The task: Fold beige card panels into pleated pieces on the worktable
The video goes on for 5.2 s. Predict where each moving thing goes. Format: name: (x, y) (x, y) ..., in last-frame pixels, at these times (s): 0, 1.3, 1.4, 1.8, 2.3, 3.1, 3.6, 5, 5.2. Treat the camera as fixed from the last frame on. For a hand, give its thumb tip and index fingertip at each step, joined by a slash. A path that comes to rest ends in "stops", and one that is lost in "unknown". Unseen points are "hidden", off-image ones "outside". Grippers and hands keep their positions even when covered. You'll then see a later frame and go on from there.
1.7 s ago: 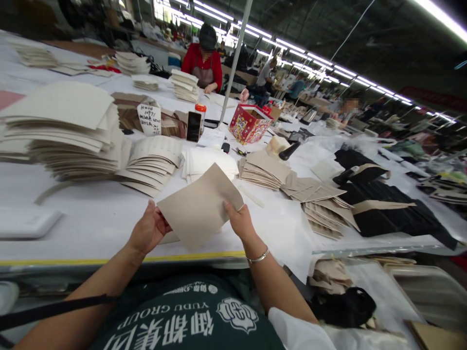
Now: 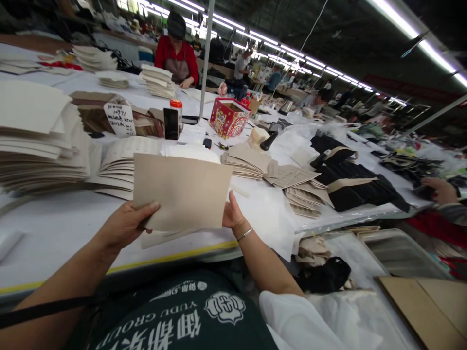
beige card panel: (181, 193) (174, 211) stops
left hand: (164, 210)/(163, 209) (161, 222)/(154, 226) (158, 222)/(153, 225) (158, 223)/(151, 225) (158, 222)/(152, 225) (159, 223)/(153, 225) (155, 230)/(149, 236) (165, 234)/(172, 221) (196, 237)/(205, 231)
right hand: (230, 190)/(202, 203) (203, 217)/(209, 221) (204, 217)/(209, 220) stops

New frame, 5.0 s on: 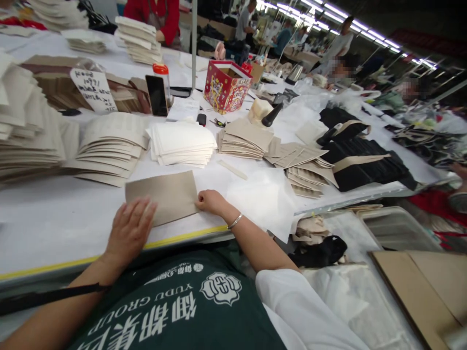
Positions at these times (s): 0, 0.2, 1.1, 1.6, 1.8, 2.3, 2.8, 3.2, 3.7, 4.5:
left hand: (153, 220)/(160, 207) (188, 222)/(197, 215) (195, 215)/(199, 213) (197, 214)/(203, 210) (197, 207)/(197, 207) (195, 205)/(194, 207) (196, 204)/(194, 204) (196, 204)/(193, 206) (195, 204)/(193, 204) (195, 204)/(191, 203)
right hand: (198, 203)/(199, 204) (198, 202)/(199, 203) (198, 193)/(200, 196) (198, 190)/(198, 191) (197, 191)/(197, 191) (195, 182)/(194, 183) (193, 183)/(195, 184) (194, 186)/(195, 187) (196, 178)/(195, 181) (194, 174)/(194, 176)

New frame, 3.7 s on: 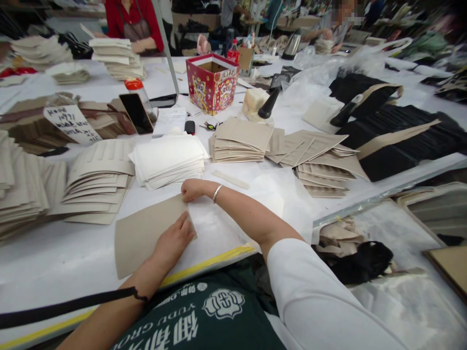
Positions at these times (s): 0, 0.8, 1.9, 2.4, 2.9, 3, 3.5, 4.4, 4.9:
beige card panel: (153, 233) (152, 234) (151, 239) (149, 252) (152, 249) stops
left hand: (191, 232)/(190, 230) (192, 231)/(188, 229) (149, 284)/(154, 266) (134, 298)/(139, 280) (140, 280)/(137, 274) (138, 275)/(133, 276) (159, 270)/(153, 266) (157, 257)/(159, 250) (154, 249)/(157, 239)
right hand: (188, 201)/(188, 203) (186, 196)/(187, 198) (191, 255)/(179, 249) (183, 275)/(177, 270) (180, 269)/(182, 263) (178, 265)/(184, 261) (167, 272)/(173, 264) (164, 257)/(164, 249) (165, 246)/(162, 239)

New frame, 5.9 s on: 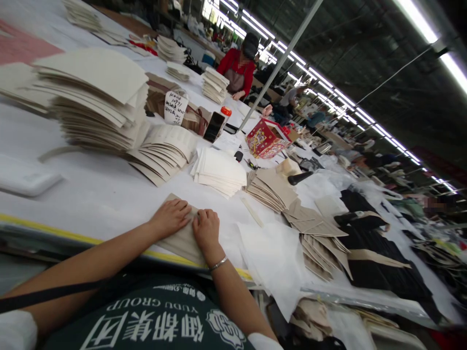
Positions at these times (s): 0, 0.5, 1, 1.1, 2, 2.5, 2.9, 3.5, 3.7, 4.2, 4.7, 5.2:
beige card panel: (183, 229) (185, 230) (185, 231) (184, 231) (187, 227) (186, 226) (183, 227) (180, 224) (179, 226) (183, 225) (168, 231) (170, 231)
flat cream creasing stick: (252, 211) (252, 211) (252, 211) (248, 203) (227, 214) (221, 250) (196, 204) (182, 219) (196, 227) (233, 249) (230, 231) (199, 204)
left hand: (188, 218)/(189, 210) (178, 212)/(182, 205) (175, 225)/(179, 208) (174, 224)/(179, 208) (172, 217)/(177, 206) (166, 216)/(174, 206) (160, 218)/(170, 208) (160, 218)/(170, 208) (161, 219)/(171, 209) (192, 233)/(198, 219) (178, 248)/(182, 239) (170, 233)/(170, 210)
right hand: (199, 219)/(198, 217) (210, 246)/(207, 232) (253, 215)/(251, 210) (254, 213)/(252, 209) (222, 204)/(221, 213) (216, 241)/(214, 251) (191, 200)/(188, 202) (175, 219)/(173, 223) unknown

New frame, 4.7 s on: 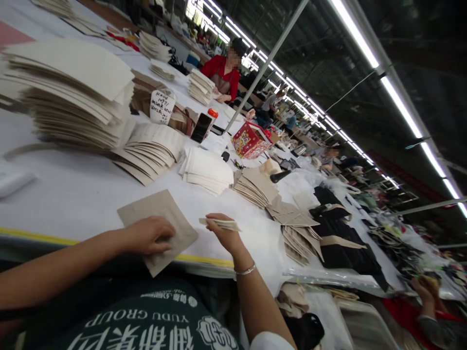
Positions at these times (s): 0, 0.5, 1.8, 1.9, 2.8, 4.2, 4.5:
beige card panel: (158, 229) (159, 230) (164, 230) (163, 229) (167, 227) stops
flat cream creasing stick: (220, 224) (190, 201) (203, 218) (210, 227) (188, 209) (182, 208) (196, 224)
left hand: (169, 245)/(172, 237) (159, 232)/(159, 210) (166, 230)/(167, 209) (166, 229)/(168, 208) (169, 230)/(170, 207) (164, 220)/(170, 206) (163, 220)/(166, 205)
right hand: (209, 220)/(207, 218) (182, 203)/(178, 209) (192, 220)/(188, 226) (198, 231)/(195, 238) (180, 209)/(177, 213) (171, 210)/(168, 213) (183, 224)/(179, 228)

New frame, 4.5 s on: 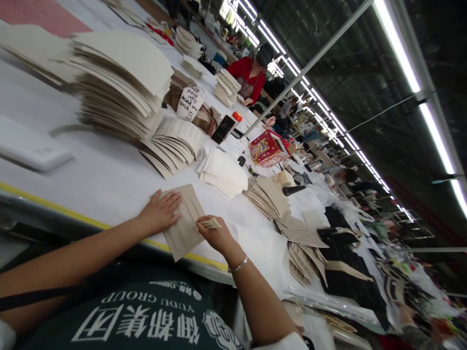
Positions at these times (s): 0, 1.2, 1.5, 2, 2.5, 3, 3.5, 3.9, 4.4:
flat cream creasing stick: (209, 225) (184, 198) (208, 236) (196, 210) (205, 231) (183, 204) (190, 216) (197, 227) (177, 210)
left hand: (178, 215)/(181, 200) (170, 229)/(178, 201) (171, 229)/(176, 200) (170, 231)/(176, 199) (172, 230)/(177, 197) (172, 230)/(179, 198) (165, 225)/(177, 200) (163, 224)/(177, 199) (166, 210)/(178, 202)
right hand: (197, 223)/(193, 226) (177, 203)/(173, 204) (195, 236)/(190, 240) (180, 209)/(176, 214) (194, 234)/(189, 240) (173, 209)/(171, 213) unknown

